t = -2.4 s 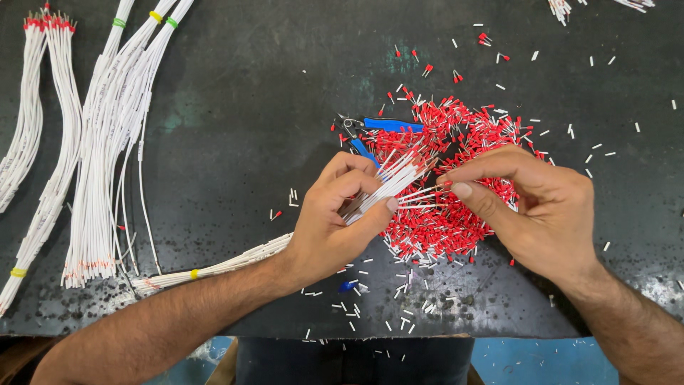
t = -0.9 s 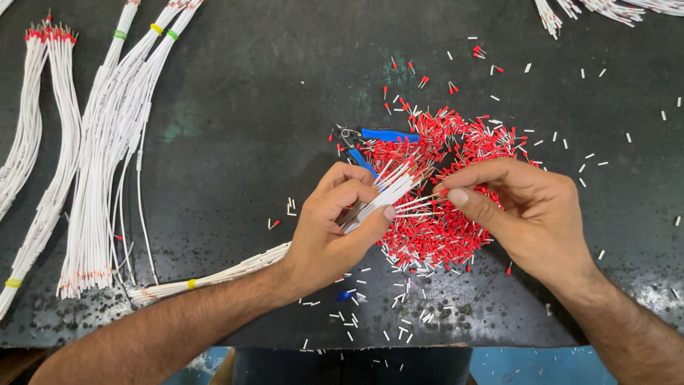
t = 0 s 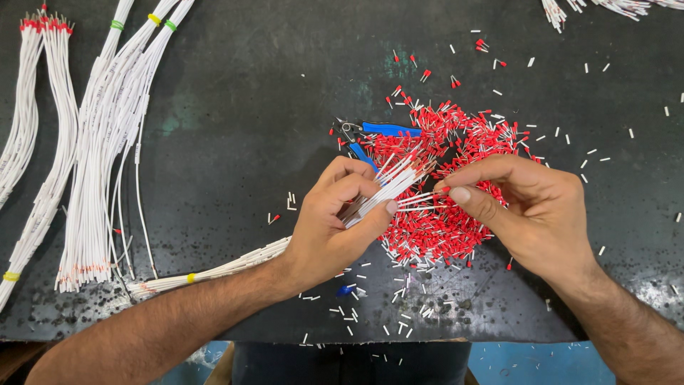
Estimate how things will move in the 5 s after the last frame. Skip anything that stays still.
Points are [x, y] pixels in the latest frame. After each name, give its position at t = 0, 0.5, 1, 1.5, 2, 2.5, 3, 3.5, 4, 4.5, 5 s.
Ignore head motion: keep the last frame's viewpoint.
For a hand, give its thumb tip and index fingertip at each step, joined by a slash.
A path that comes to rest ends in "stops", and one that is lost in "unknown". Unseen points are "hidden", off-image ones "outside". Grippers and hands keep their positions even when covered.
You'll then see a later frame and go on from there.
right hand: [461, 193]/[452, 180] [460, 194]/[454, 178] [460, 189]/[454, 172] [459, 189]/[455, 173] [456, 193]/[451, 177] [448, 205]/[443, 189] [474, 184]/[484, 154] [441, 219]/[434, 202] [425, 217]/[427, 203] [442, 207]/[447, 192] [416, 237]/[406, 222]

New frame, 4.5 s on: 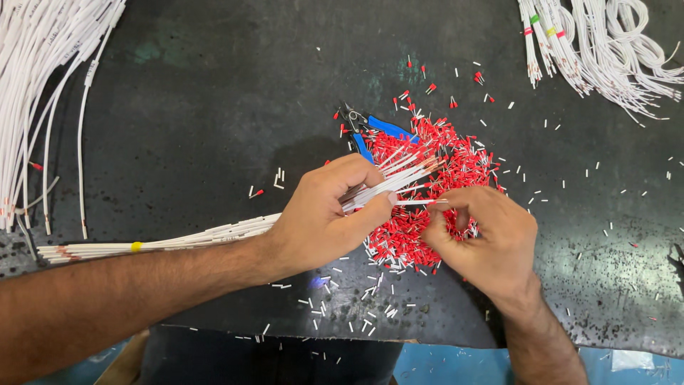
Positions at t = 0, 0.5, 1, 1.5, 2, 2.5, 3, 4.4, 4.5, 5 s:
white wire bundle with yellow band: [372, 192] [369, 195] [371, 193] [372, 192] [373, 193] [374, 194] [374, 196] [376, 186] [380, 192] [389, 191]
left hand: [390, 201]/[379, 201] [385, 202]/[379, 195] [390, 201]/[379, 199] [389, 202]/[379, 200] [390, 205]/[378, 201] [392, 205]/[378, 201] [391, 207]/[378, 202] [381, 193]/[383, 186] [381, 204]/[381, 198] [382, 207]/[386, 216]
right hand: [433, 214]/[442, 202] [402, 239]/[399, 222] [435, 206]/[430, 189] [457, 186]/[452, 179] [467, 187]/[465, 176] [465, 192]/[463, 181] [462, 194]/[460, 183] [409, 227]/[411, 212] [413, 226]/[417, 214] [433, 205]/[440, 194]

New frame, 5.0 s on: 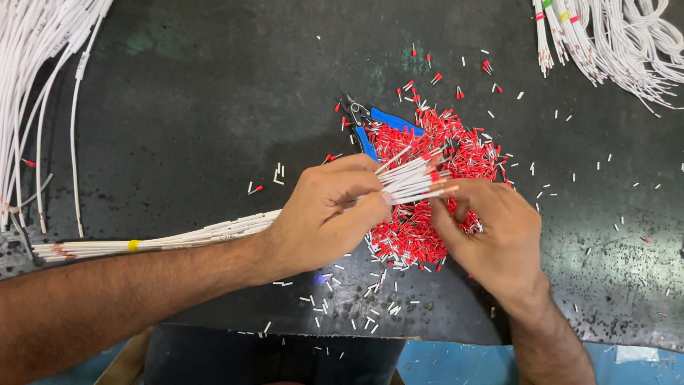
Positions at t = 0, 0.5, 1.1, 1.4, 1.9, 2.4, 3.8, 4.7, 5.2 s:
white wire bundle with yellow band: [389, 186] [393, 188] [407, 166] [405, 176] [383, 156] [354, 140] [363, 142] [365, 149] [364, 148]
red wire ferrule: hidden hidden hidden hidden hidden hidden [443, 144] [458, 143] hidden
left hand: [381, 204]/[386, 213] [390, 215]/[398, 207] [407, 186]/[419, 194] [399, 191]/[412, 206] [385, 189]/[403, 172] [353, 162]/[368, 155] [374, 171]/[372, 163] [376, 178]/[375, 169] [374, 169]/[375, 164]
right hand: [435, 201]/[443, 189] [436, 206]/[440, 185] [426, 214]/[443, 197] [402, 226]/[412, 198] [436, 193]/[437, 179] [422, 152]/[426, 136] [450, 150]/[453, 139] [486, 142]/[472, 136] [455, 158]/[473, 147]

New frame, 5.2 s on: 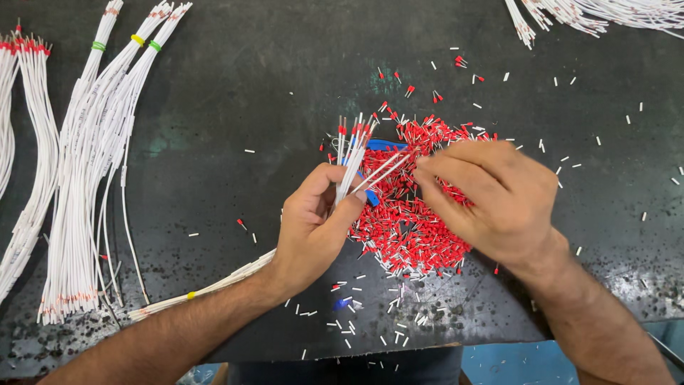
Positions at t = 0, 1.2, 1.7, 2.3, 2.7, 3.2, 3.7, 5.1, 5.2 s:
red wire ferrule: hidden hidden hidden hidden [424, 153] [428, 147] [426, 151] [407, 159] hidden
right hand: [419, 174]/[426, 164] [426, 174]/[412, 158] [412, 170]/[413, 152] [423, 169]/[408, 150] [437, 159]/[438, 144] [444, 150]/[429, 140] [442, 151]/[429, 139] [410, 177]/[414, 155] [394, 206]/[395, 178]

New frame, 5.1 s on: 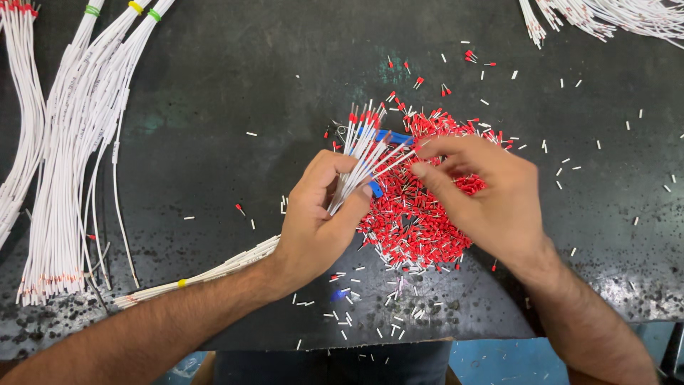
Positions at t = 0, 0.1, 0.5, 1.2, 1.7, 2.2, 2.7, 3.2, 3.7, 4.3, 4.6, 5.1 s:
left hand: [368, 190]/[365, 181] [367, 197]/[363, 187] [372, 196]/[372, 195] [367, 188]/[371, 169] [369, 189]/[365, 181] stops
right hand: [419, 167]/[424, 145] [401, 196]/[403, 167] [413, 188]/[414, 176] [439, 166]/[442, 142] [454, 144]/[447, 128] [449, 150]/[442, 136] [452, 150]/[445, 136] [449, 153]/[442, 135] [452, 155]/[444, 137] [455, 157]/[446, 141] [454, 159]/[446, 141] [473, 162]/[476, 139]

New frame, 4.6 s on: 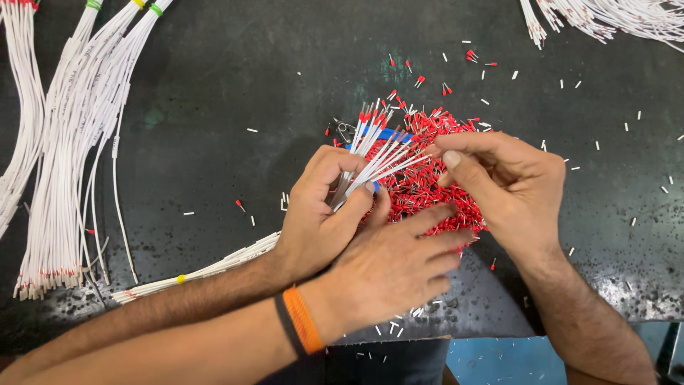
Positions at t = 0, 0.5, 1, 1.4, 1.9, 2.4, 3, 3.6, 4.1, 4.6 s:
red wire ferrule: hidden hidden hidden hidden hidden [444, 144] [444, 148] [443, 151] [445, 151] [433, 159]
right hand: [454, 155]/[446, 138] [472, 159]/[476, 136] [471, 186]/[471, 174] [470, 165]/[464, 154] [458, 152]/[453, 135] [456, 143]/[452, 135] [458, 149]/[453, 141] [459, 150]/[454, 142] [460, 152]/[455, 144] [447, 160]/[442, 149]

